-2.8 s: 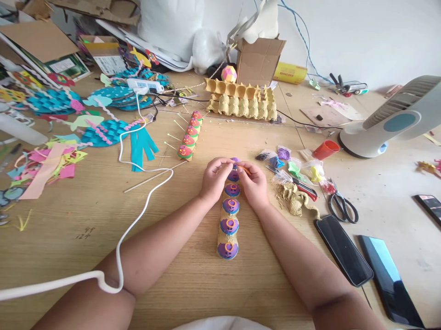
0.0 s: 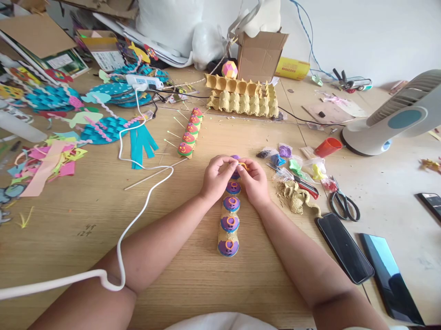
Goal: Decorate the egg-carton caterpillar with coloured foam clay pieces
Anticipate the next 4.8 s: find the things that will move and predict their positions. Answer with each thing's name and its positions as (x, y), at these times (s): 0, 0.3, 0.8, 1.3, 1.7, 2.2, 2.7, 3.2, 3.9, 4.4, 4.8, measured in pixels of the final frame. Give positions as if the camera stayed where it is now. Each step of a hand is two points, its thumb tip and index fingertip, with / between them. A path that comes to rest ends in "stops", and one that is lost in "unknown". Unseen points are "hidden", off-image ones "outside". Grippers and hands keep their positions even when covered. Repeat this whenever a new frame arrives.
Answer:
right hand: (237, 165)/(238, 162) (239, 164)/(239, 164) (239, 164)/(239, 167) (242, 161)/(238, 174) (244, 161)/(239, 174) (243, 162)/(238, 174) (240, 164)/(235, 171) (236, 167)/(235, 163) stops

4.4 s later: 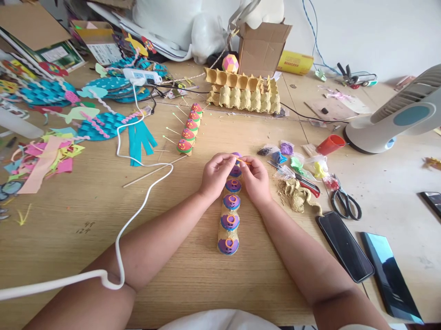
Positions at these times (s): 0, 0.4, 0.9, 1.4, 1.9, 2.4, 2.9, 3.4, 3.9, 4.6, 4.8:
left hand: (235, 157)/(237, 158) (236, 157)/(236, 158) (235, 157)/(236, 158) (235, 156)/(236, 155) (237, 158)/(236, 160) (242, 164)/(244, 162) (241, 165)/(242, 157) (241, 163)/(241, 164) (238, 159)/(237, 157) stops
right hand: (240, 161)/(239, 160) (239, 161)/(238, 161) (240, 160)/(238, 160) (244, 158)/(239, 164) (244, 158)/(237, 169) (248, 157)/(242, 172) (245, 158)/(238, 171) (243, 158)/(242, 175) (249, 156)/(245, 152) (245, 158)/(243, 166) (246, 157)/(245, 168)

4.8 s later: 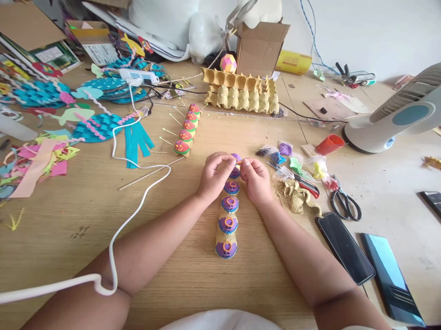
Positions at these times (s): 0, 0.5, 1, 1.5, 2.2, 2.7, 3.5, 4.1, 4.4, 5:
left hand: (235, 160)/(235, 161) (233, 159)/(234, 162) (243, 168)/(239, 161) (236, 162)/(236, 162) (236, 162)/(236, 163) (239, 164)/(240, 163) (234, 161)/(241, 161) (233, 159)/(234, 164) (234, 160)/(233, 167) (241, 167)/(239, 164)
right hand: (244, 158)/(243, 169) (238, 163)/(236, 162) (244, 159)/(246, 169) (242, 160)/(240, 169) (242, 160)/(241, 171) (242, 161)/(241, 172) (248, 156)/(241, 171) (247, 158)/(238, 160) (234, 165)/(233, 164) (244, 161)/(246, 171)

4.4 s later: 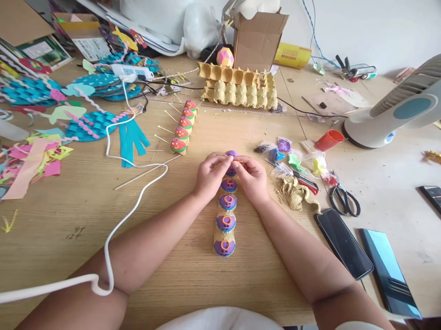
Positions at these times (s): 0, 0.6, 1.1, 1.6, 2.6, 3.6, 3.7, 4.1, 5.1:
left hand: (231, 157)/(231, 164) (238, 164)/(237, 161) (231, 158)/(232, 161) (229, 156)/(230, 159) (237, 162)/(236, 159) (239, 165)/(238, 157) (240, 166)/(238, 157) (232, 159)/(233, 159) (232, 159)/(232, 160)
right hand: (231, 162)/(231, 161) (241, 158)/(244, 169) (238, 158)/(240, 160) (240, 156)/(239, 161) (245, 154)/(241, 165) (245, 154)/(244, 164) (245, 154)/(244, 164) (244, 155)/(240, 159) (241, 157)/(239, 163)

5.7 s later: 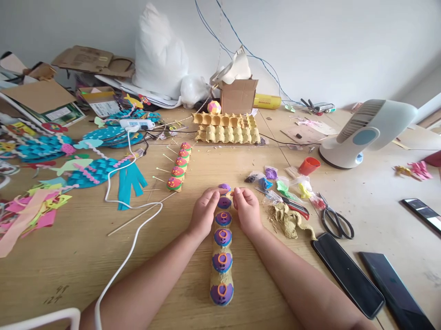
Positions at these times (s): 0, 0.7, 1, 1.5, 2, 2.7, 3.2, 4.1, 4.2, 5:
left hand: (218, 191)/(226, 191) (229, 198)/(229, 192) (230, 199)/(230, 192) (226, 197)/(228, 192) (226, 197)/(228, 194) (223, 193)/(222, 191) (219, 191)/(221, 189) (220, 195)/(220, 195) stops
right hand: (235, 187)/(233, 198) (233, 188)/(233, 199) (233, 188)/(231, 199) (234, 186)/(232, 201) (233, 188)/(232, 207) (225, 194)/(226, 196) (227, 193)/(228, 195) (227, 195)/(228, 199) stops

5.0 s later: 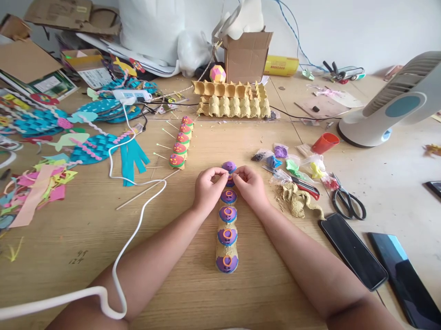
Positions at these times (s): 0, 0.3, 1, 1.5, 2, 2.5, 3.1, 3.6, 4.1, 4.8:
left hand: (226, 174)/(227, 173) (226, 173)/(227, 173) (218, 167)/(229, 174) stops
right hand: (233, 175)/(233, 177) (232, 174)/(232, 177) (235, 171)/(229, 177) (236, 170)/(229, 177) (235, 170)/(231, 177) (235, 169)/(229, 179) (236, 168)/(228, 176) (244, 163)/(247, 160) (247, 162)/(250, 160) (241, 164)/(242, 159)

